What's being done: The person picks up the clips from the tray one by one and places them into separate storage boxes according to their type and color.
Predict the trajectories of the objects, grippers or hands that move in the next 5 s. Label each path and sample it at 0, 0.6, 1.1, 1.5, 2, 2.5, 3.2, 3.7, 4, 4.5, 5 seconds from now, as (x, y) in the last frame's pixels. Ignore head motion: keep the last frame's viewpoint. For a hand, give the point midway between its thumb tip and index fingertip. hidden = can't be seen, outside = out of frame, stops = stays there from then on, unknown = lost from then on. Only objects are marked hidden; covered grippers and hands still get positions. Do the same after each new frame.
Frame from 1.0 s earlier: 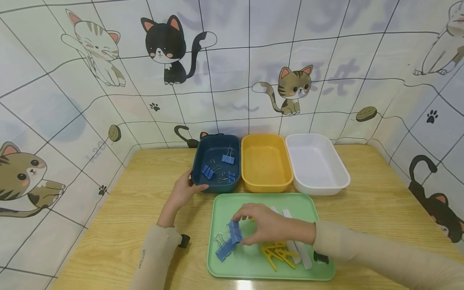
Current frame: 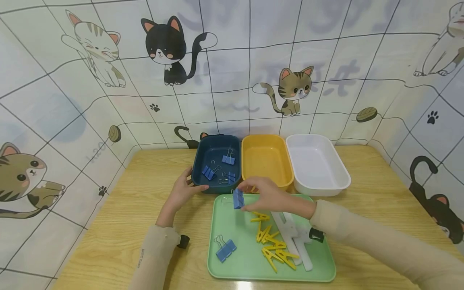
blue binder clip: (238, 199) (237, 184) (233, 174) (228, 166) (227, 158) (225, 153) (226, 149) (227, 150) (221, 163) stops
right hand: (242, 201) (242, 187) (236, 176) (233, 168) (231, 160) (228, 155) (229, 150) (229, 150) (228, 148) (230, 153) (232, 160)

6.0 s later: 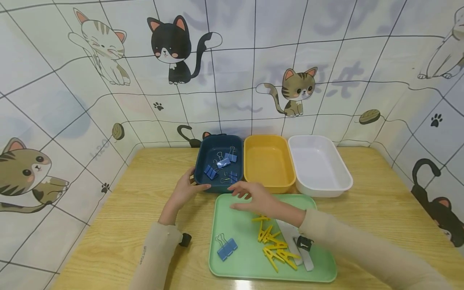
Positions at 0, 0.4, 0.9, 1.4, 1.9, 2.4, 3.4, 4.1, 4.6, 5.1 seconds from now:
blue binder clip: (228, 249) (228, 249) (228, 249) (226, 249) (227, 248) (228, 246) (228, 220) (232, 198) (233, 183) (233, 173)
right hand: (232, 199) (229, 223) (231, 241) (231, 247) (233, 249) (234, 246) (235, 223) (238, 202) (239, 187) (239, 175)

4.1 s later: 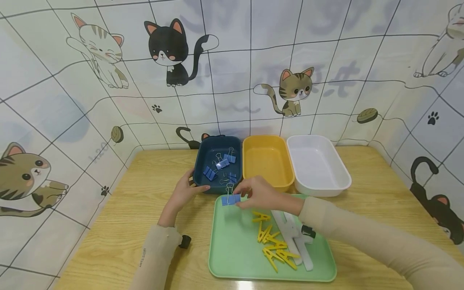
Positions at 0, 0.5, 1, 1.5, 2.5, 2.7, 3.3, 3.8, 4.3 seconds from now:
blue binder clip: (231, 199) (232, 184) (231, 173) (230, 166) (228, 156) (228, 155) (228, 154) (227, 170) (227, 170)
right hand: (237, 202) (238, 188) (237, 176) (236, 169) (234, 158) (233, 158) (234, 156) (232, 157) (238, 161)

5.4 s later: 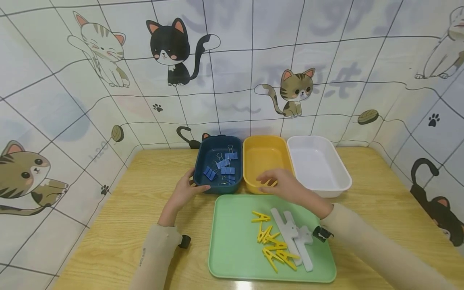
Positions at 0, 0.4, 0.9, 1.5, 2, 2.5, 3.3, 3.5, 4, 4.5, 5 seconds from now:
yellow clothespin: (261, 217) (261, 217) (261, 217) (261, 217) (262, 217) (261, 209) (263, 189) (265, 183) (267, 169) (268, 159) (267, 153)
right hand: (260, 186) (265, 197) (265, 213) (265, 220) (264, 219) (264, 211) (269, 192) (270, 186) (273, 172) (273, 162) (273, 155)

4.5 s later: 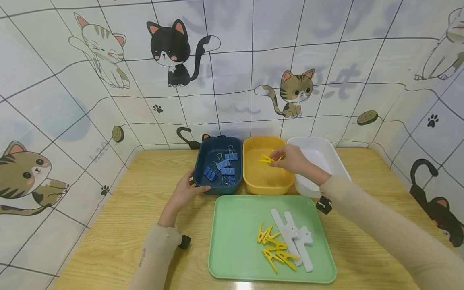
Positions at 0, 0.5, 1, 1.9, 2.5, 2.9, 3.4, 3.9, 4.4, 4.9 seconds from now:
yellow clothespin: (268, 160) (266, 153) (266, 150) (265, 169) stops
right hand: (273, 162) (273, 155) (273, 152) (271, 153) (272, 163) (272, 173) (273, 187) (275, 207) (277, 223) (280, 237)

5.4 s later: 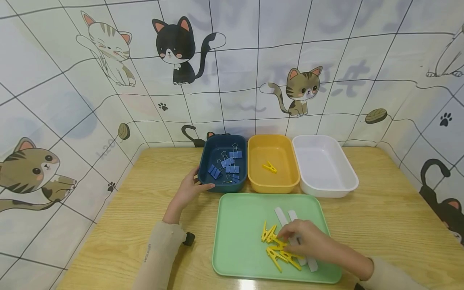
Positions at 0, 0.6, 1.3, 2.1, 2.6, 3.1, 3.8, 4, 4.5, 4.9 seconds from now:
yellow clothespin: (281, 244) (281, 244) (278, 236) (282, 211) (281, 196) (281, 186) (281, 176) (281, 173) (282, 167) (281, 162)
right hand: (283, 247) (282, 249) (282, 242) (285, 215) (285, 201) (286, 192) (287, 181) (288, 178) (289, 171) (289, 166)

